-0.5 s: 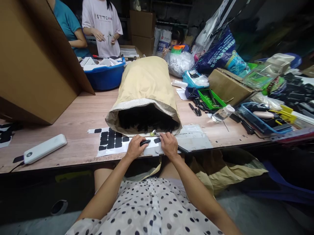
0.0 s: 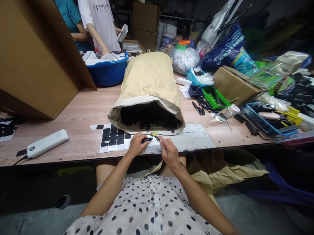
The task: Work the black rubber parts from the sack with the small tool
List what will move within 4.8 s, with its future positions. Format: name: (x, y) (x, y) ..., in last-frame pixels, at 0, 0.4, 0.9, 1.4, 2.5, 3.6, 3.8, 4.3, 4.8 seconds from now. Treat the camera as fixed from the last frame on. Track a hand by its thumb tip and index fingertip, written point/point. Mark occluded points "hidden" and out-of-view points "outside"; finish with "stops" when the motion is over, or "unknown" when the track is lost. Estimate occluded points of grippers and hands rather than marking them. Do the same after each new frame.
small hammer with black handle: (167, 148) (165, 150) (171, 141) (172, 140) (170, 140) (167, 150) (166, 150) (173, 141) (172, 142)
slim black rubber part: (145, 140) (146, 140) (146, 141) (151, 154) hidden hidden hidden hidden hidden
slim black rubber part: hidden hidden hidden hidden hidden (145, 139) (145, 140) (149, 140) (154, 165)
left hand: (147, 141)/(148, 139) (148, 141)/(148, 140) (149, 142)/(149, 140) (151, 155)/(153, 154) (140, 128)/(140, 126) (147, 141)/(149, 138) (148, 141)/(149, 138) (148, 142)/(148, 139) (150, 164)/(151, 162)
right hand: (161, 142)/(156, 136) (158, 144)/(152, 138) (162, 135)/(159, 132) (162, 135)/(160, 134) (160, 135)/(159, 134) (161, 143)/(154, 137) (159, 144)/(153, 138) (163, 135)/(161, 132) (163, 135)/(161, 133)

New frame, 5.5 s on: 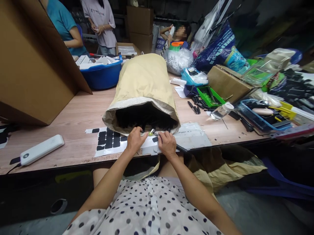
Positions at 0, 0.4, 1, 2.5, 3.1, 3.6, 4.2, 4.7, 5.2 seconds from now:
small hammer with black handle: (169, 142) (168, 142) (165, 148) (169, 139) (168, 138) (168, 138) (168, 142) (166, 150) (170, 142)
slim black rubber part: (142, 133) (140, 138) (143, 140) (151, 167) hidden hidden hidden hidden hidden
slim black rubber part: hidden hidden hidden hidden hidden (133, 129) (147, 139) stops
left hand: (146, 134)/(143, 133) (138, 141)/(139, 139) (144, 141)/(145, 138) (148, 166)/(151, 167) (145, 148)/(146, 149) (134, 130)/(134, 130) (145, 141)/(146, 139) stops
right hand: (159, 136)/(157, 134) (159, 136)/(157, 134) (159, 141)/(153, 135) (159, 133)/(157, 131) (159, 133)/(157, 131) (158, 133)/(156, 132) (162, 136)/(158, 130) (158, 143)/(152, 137) (161, 135)/(157, 132)

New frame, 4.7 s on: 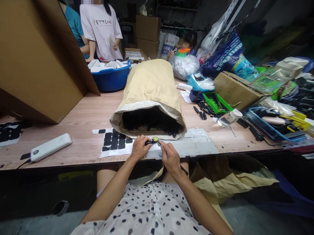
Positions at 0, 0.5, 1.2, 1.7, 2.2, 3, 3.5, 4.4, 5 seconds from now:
small hammer with black handle: (170, 155) (174, 147) (175, 146) (175, 145) (175, 145) (175, 147) (169, 153) (175, 143) (174, 143)
slim black rubber part: hidden hidden hidden hidden hidden (149, 142) (149, 142) (153, 174) hidden
left hand: (150, 144)/(151, 142) (150, 144)/(150, 143) (140, 171)/(139, 176) (147, 156)/(148, 155) (136, 129)/(132, 129) (149, 144)/(149, 142) (149, 144)/(149, 143) (150, 174)/(151, 172) (137, 140)/(138, 140)
right hand: (162, 147)/(156, 141) (166, 139)/(161, 136) (165, 139)/(162, 136) (165, 139)/(162, 135) (165, 139)/(161, 135) (166, 139)/(162, 135) (160, 146)/(155, 142) (163, 138)/(161, 136) (163, 138)/(161, 137)

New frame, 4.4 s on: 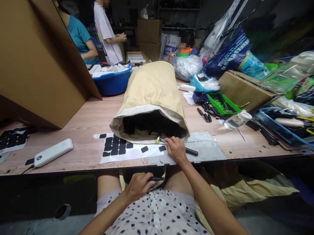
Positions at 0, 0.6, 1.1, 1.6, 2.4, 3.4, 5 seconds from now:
small hammer with black handle: (178, 146) (177, 146) (177, 146) (177, 147) (175, 155) (176, 151) (176, 149)
left hand: (152, 179)/(154, 177) (138, 144)/(140, 143) (131, 131)/(131, 131) (134, 135)/(132, 135) (152, 146)/(153, 145) (153, 147)/(153, 145) unknown

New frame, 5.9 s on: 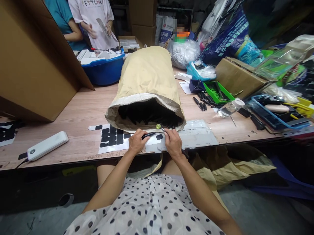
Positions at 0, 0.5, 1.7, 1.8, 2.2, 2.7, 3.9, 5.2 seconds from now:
small hammer with black handle: (172, 141) (167, 145) (177, 140) stops
right hand: (165, 132)/(162, 130) (159, 139)/(154, 136) (150, 137)/(150, 135) (150, 137)/(150, 135) (149, 137)/(149, 135) (149, 136)/(148, 135) (150, 139)/(147, 135) (147, 139)/(147, 135)

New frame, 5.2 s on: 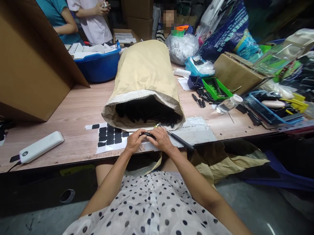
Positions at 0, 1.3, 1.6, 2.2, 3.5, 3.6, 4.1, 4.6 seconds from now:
small hammer with black handle: (176, 138) (170, 144) (169, 146) (170, 145) (168, 147) (169, 145) (174, 136) (172, 136)
slim black rubber part: (148, 134) (149, 135) (149, 135) (149, 135) (149, 134) (149, 133) (150, 134) (143, 165)
left hand: (144, 135)/(147, 133) (145, 138)/(148, 134) (146, 138)/(148, 135) (147, 138)/(148, 134) (146, 135)/(149, 133) (146, 135)/(149, 133) (147, 136)/(149, 133) (138, 166)/(141, 165)
right hand: (147, 137)/(146, 133) (163, 141)/(156, 134) (163, 142)/(156, 134) (164, 140)/(159, 131) (163, 143)/(155, 135) (163, 142)/(156, 134) (167, 132)/(160, 126) (166, 133)/(159, 128)

